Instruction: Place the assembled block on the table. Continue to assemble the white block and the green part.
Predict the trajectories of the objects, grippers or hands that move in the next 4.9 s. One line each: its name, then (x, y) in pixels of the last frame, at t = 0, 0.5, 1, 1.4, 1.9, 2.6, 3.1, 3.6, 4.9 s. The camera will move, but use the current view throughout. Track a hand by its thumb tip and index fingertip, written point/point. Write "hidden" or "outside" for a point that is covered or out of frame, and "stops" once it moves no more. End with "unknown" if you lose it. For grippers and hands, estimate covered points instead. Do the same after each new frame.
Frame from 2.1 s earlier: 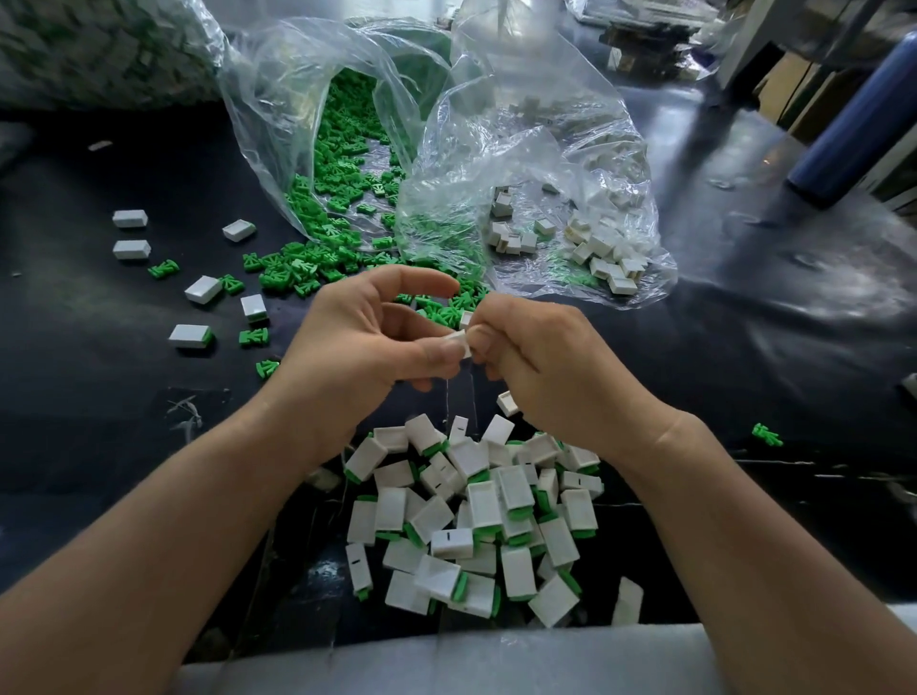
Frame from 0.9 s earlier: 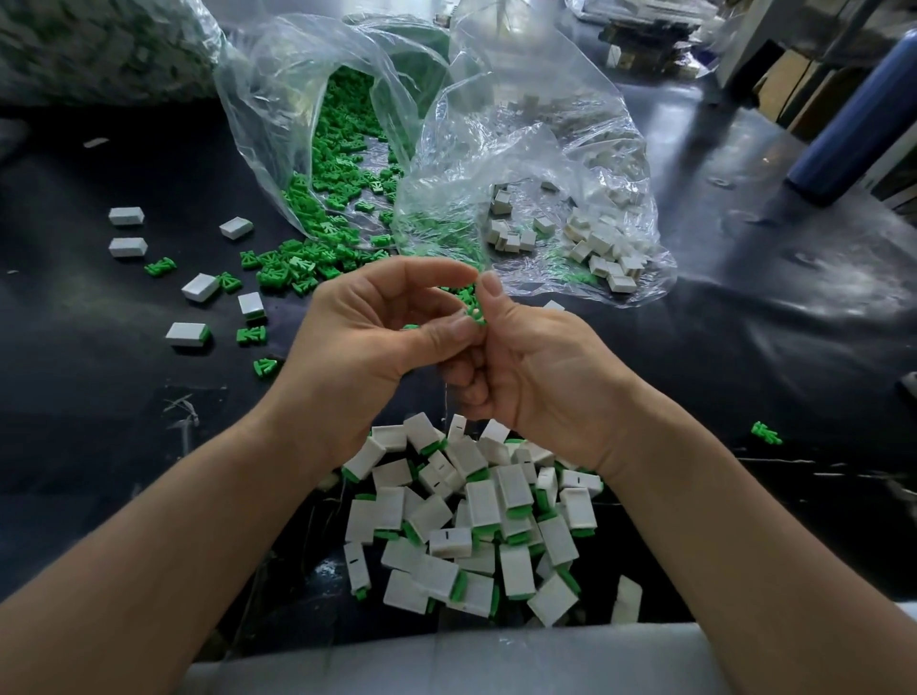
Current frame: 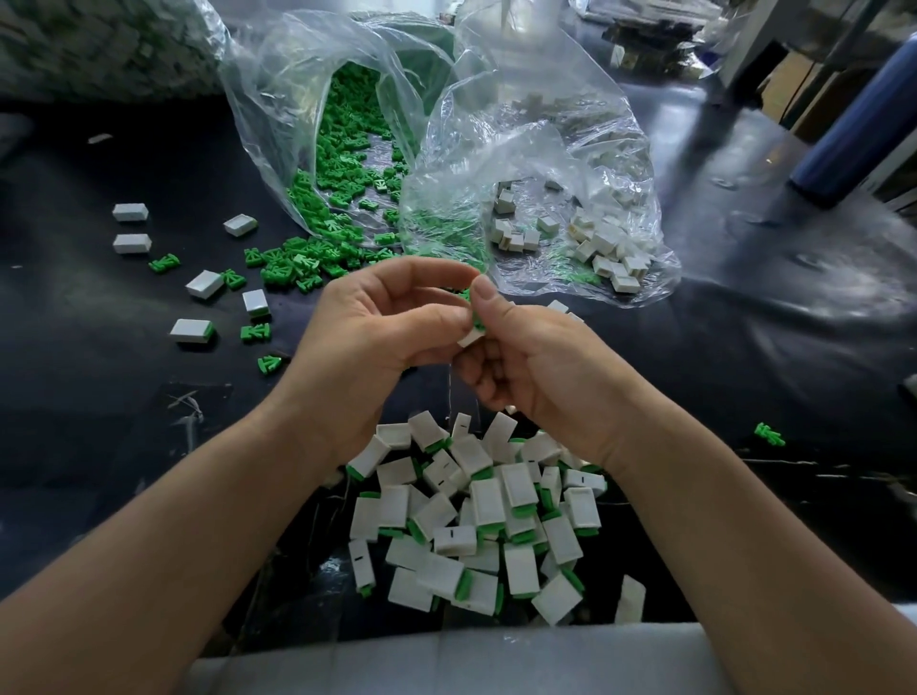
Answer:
white block: (470, 337) (473, 336) (471, 345) (467, 346) (471, 342) (478, 337) (527, 417) stops
white block: hidden hidden hidden hidden hidden hidden (555, 350) (552, 345) (440, 322)
left hand: (474, 325)/(487, 289) (482, 340)/(490, 288) (467, 335)/(486, 274) (463, 337)/(474, 246) (466, 346)/(472, 254) (477, 336)/(472, 268) (513, 363)/(514, 321) (449, 308)/(455, 286) (437, 320)/(448, 311)
right hand: (469, 283)/(447, 358) (473, 286)/(453, 358) (459, 283)/(461, 365) (451, 284)/(432, 352) (449, 286)/(419, 344) (469, 295)/(469, 305) (532, 277)/(532, 296) (554, 337)/(529, 320) (447, 358)/(434, 328)

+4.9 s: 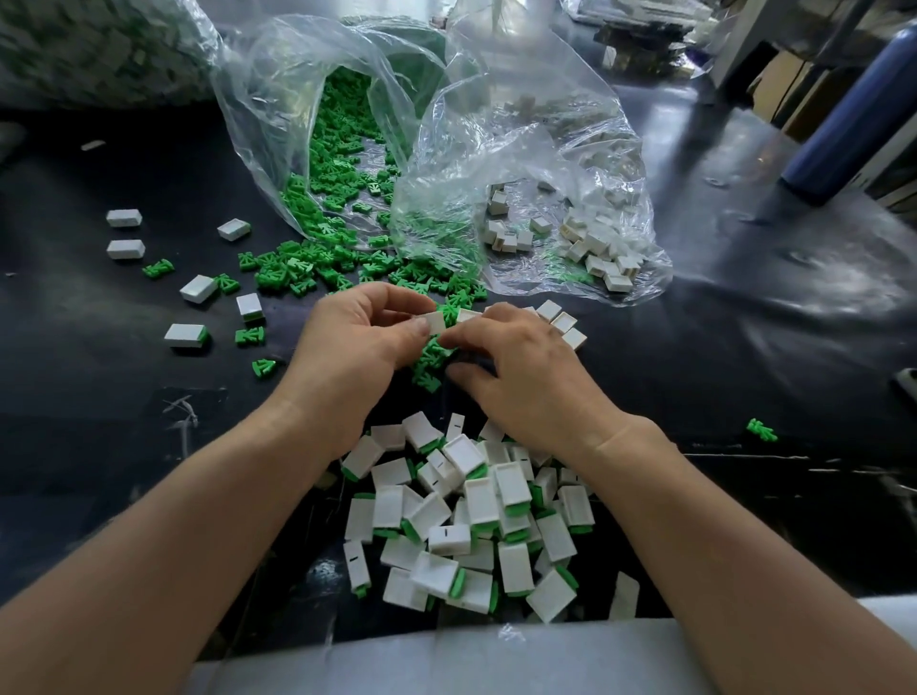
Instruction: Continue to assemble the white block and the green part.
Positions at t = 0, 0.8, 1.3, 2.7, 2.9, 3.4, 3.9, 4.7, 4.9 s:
white block: (431, 322) (426, 304) (432, 310) (448, 339) (448, 336) (455, 335) (450, 345) (477, 322) (472, 320)
green plastic clip: hidden hidden (482, 302) (462, 333) (461, 330) (464, 330) (461, 347) (480, 315) (479, 317)
left hand: (430, 322)/(441, 312) (435, 308)/(433, 295) (451, 332)/(454, 282) (464, 347)/(464, 318) (463, 346)/(462, 313) (470, 341)/(464, 298) (470, 363)/(469, 278) (477, 333)/(472, 268) (476, 333)/(472, 267)
right hand: (441, 359)/(428, 329) (450, 370)/(437, 359) (474, 298)/(472, 287) (456, 323)/(455, 319) (458, 325)/(459, 319) (461, 315)/(463, 338) (462, 335)/(478, 358) (498, 254)/(454, 357) (473, 265)/(442, 351)

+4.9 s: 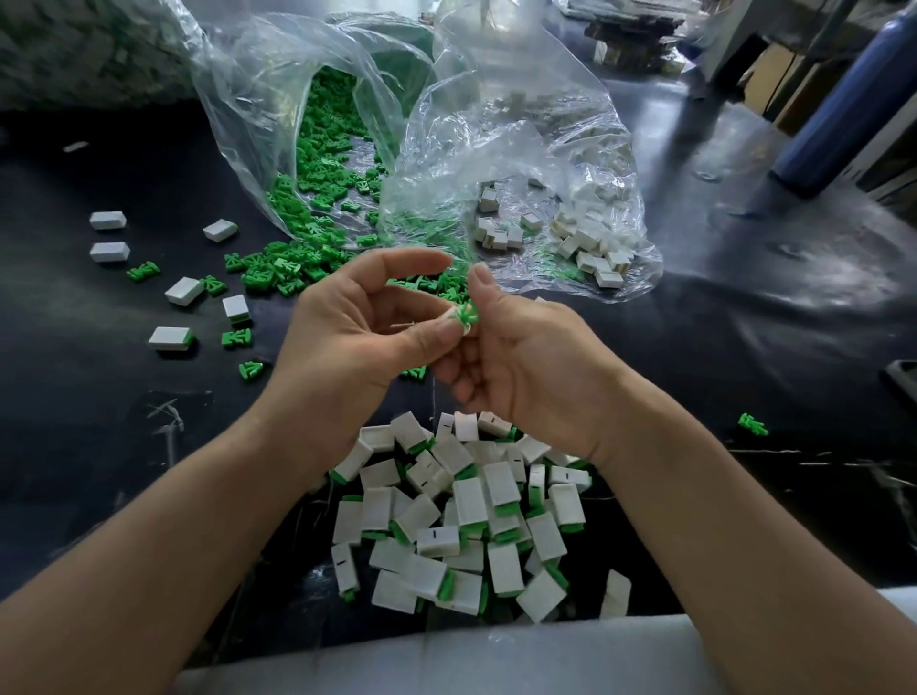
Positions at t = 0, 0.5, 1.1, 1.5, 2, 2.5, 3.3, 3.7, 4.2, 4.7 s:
white block: (453, 320) (453, 317) (453, 337) (452, 345) hidden hidden (448, 330) (485, 393) (508, 499) (508, 499)
green plastic clip: (466, 315) (466, 313) (457, 322) hidden hidden hidden (455, 311) (507, 383) (507, 525) (507, 525)
left hand: (462, 332)/(457, 265) (466, 328)/(461, 256) (454, 325)/(466, 271) (455, 343)/(465, 280) (449, 345)/(463, 278) (449, 347)/(462, 277) (447, 320)/(450, 264) (504, 369)/(506, 320) (437, 317)/(434, 289) (431, 323)/(425, 287)
right hand: (459, 263)/(429, 351) (454, 265)/(439, 338) (441, 271)/(430, 353) (436, 284)/(444, 362) (429, 281)/(401, 340) (434, 284)/(413, 346) (484, 246)/(481, 335) (506, 300)/(500, 295) (493, 311)/(488, 304) (440, 319)/(425, 315)

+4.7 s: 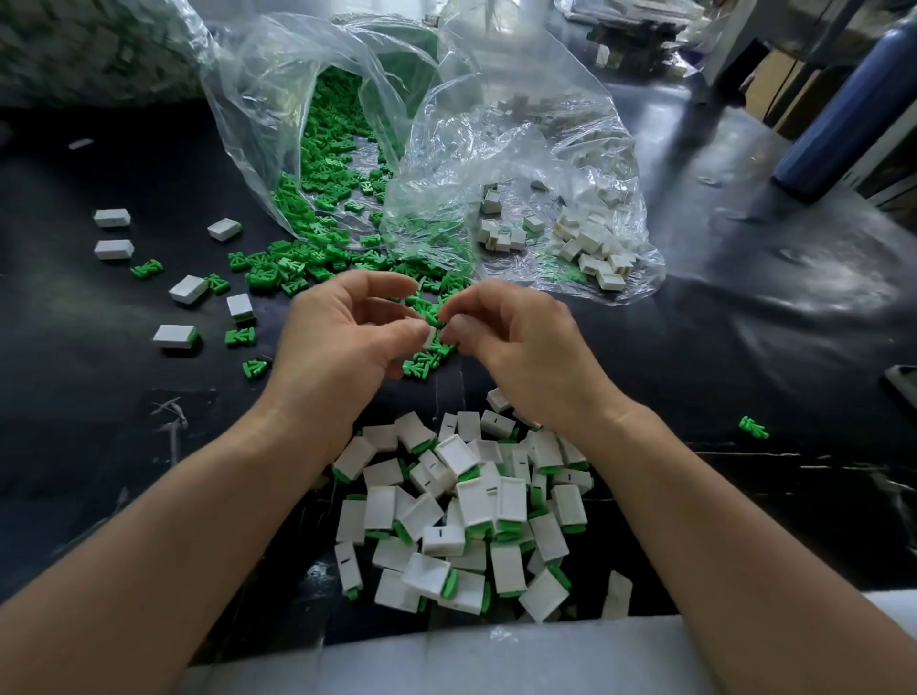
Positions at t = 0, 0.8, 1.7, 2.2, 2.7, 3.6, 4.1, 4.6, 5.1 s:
white block: (479, 318) (427, 315) (440, 323) (439, 329) (447, 337) (462, 324) (458, 325) (455, 345) (456, 344)
left hand: (435, 324)/(430, 288) (442, 332)/(435, 308) (454, 335)/(451, 316) (461, 332)/(449, 299) (464, 352)/(454, 286) (471, 347)/(464, 263) (471, 344)/(469, 268) (453, 339)/(469, 277) (457, 335)/(470, 268)
right hand: (445, 320)/(429, 315) (469, 324)/(453, 315) (455, 314)/(456, 313) (445, 312)/(451, 344) (456, 317)/(475, 351) (465, 287)/(478, 358) (450, 277)/(433, 355) (445, 285)/(435, 359) (448, 276)/(425, 371)

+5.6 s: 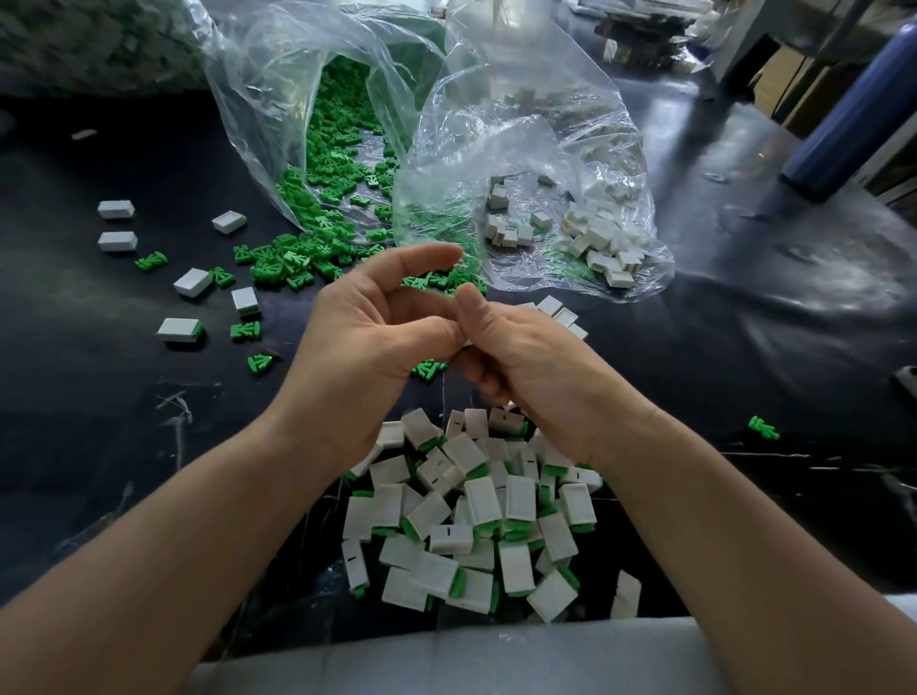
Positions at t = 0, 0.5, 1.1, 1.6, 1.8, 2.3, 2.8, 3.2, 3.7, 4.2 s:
white block: hidden hidden hidden hidden hidden (464, 343) (462, 349) (461, 338) (456, 323) (458, 345)
green plastic clip: hidden hidden hidden hidden hidden (467, 328) (466, 325) (465, 322) (455, 303) (465, 327)
left hand: (462, 337)/(479, 259) (457, 343)/(475, 266) (454, 344)/(471, 264) (456, 343)/(473, 266) (457, 343)/(469, 266) (457, 332)/(464, 258) (457, 344)/(465, 270) (457, 326)/(462, 259) (456, 330)/(456, 270) (468, 341)/(458, 269)
right hand: (448, 279)/(426, 353) (446, 287)/(415, 346) (446, 287)/(406, 340) (445, 286)/(406, 336) (446, 284)/(403, 337) (448, 283)/(430, 351) (441, 291)/(403, 330) (457, 260)/(423, 375) (462, 293)/(469, 305) (453, 318)/(459, 331)

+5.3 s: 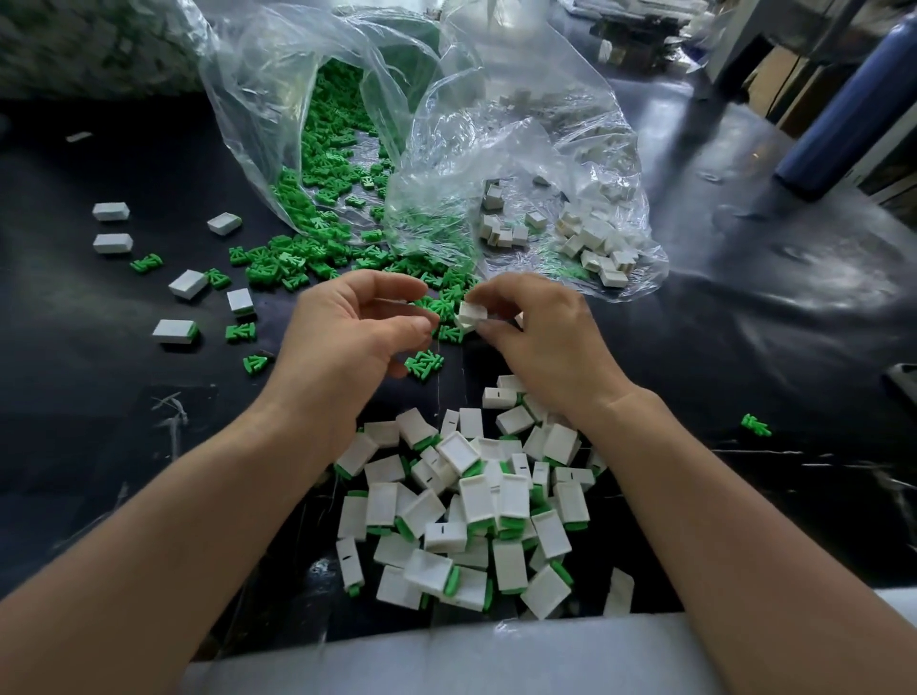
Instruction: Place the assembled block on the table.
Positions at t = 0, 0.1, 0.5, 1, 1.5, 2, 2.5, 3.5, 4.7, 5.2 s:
white block: (471, 312) (460, 307) (423, 313) (435, 318) (444, 322) (445, 328) (444, 328) (453, 348) (465, 322) (454, 336)
green plastic clip: hidden hidden hidden (472, 331) (474, 314) (483, 301) (466, 313) (459, 343) (472, 318) (459, 321)
left hand: (434, 318)/(436, 286) (442, 313)/(434, 283) (432, 323)/(438, 297) (451, 330)/(440, 313) (457, 330)/(449, 314) (458, 337)/(453, 316) (460, 336)/(448, 301) (464, 357)/(466, 290) (477, 334)/(472, 273) (449, 328)/(462, 277)
right hand: (473, 313)/(460, 288) (457, 310)/(454, 284) (450, 319)/(432, 295) (465, 329)/(449, 311) (468, 299)/(470, 287) (473, 295)/(450, 262) (457, 296)/(465, 296) (455, 332)/(482, 358) (454, 270)/(411, 348) (445, 271)/(429, 359)

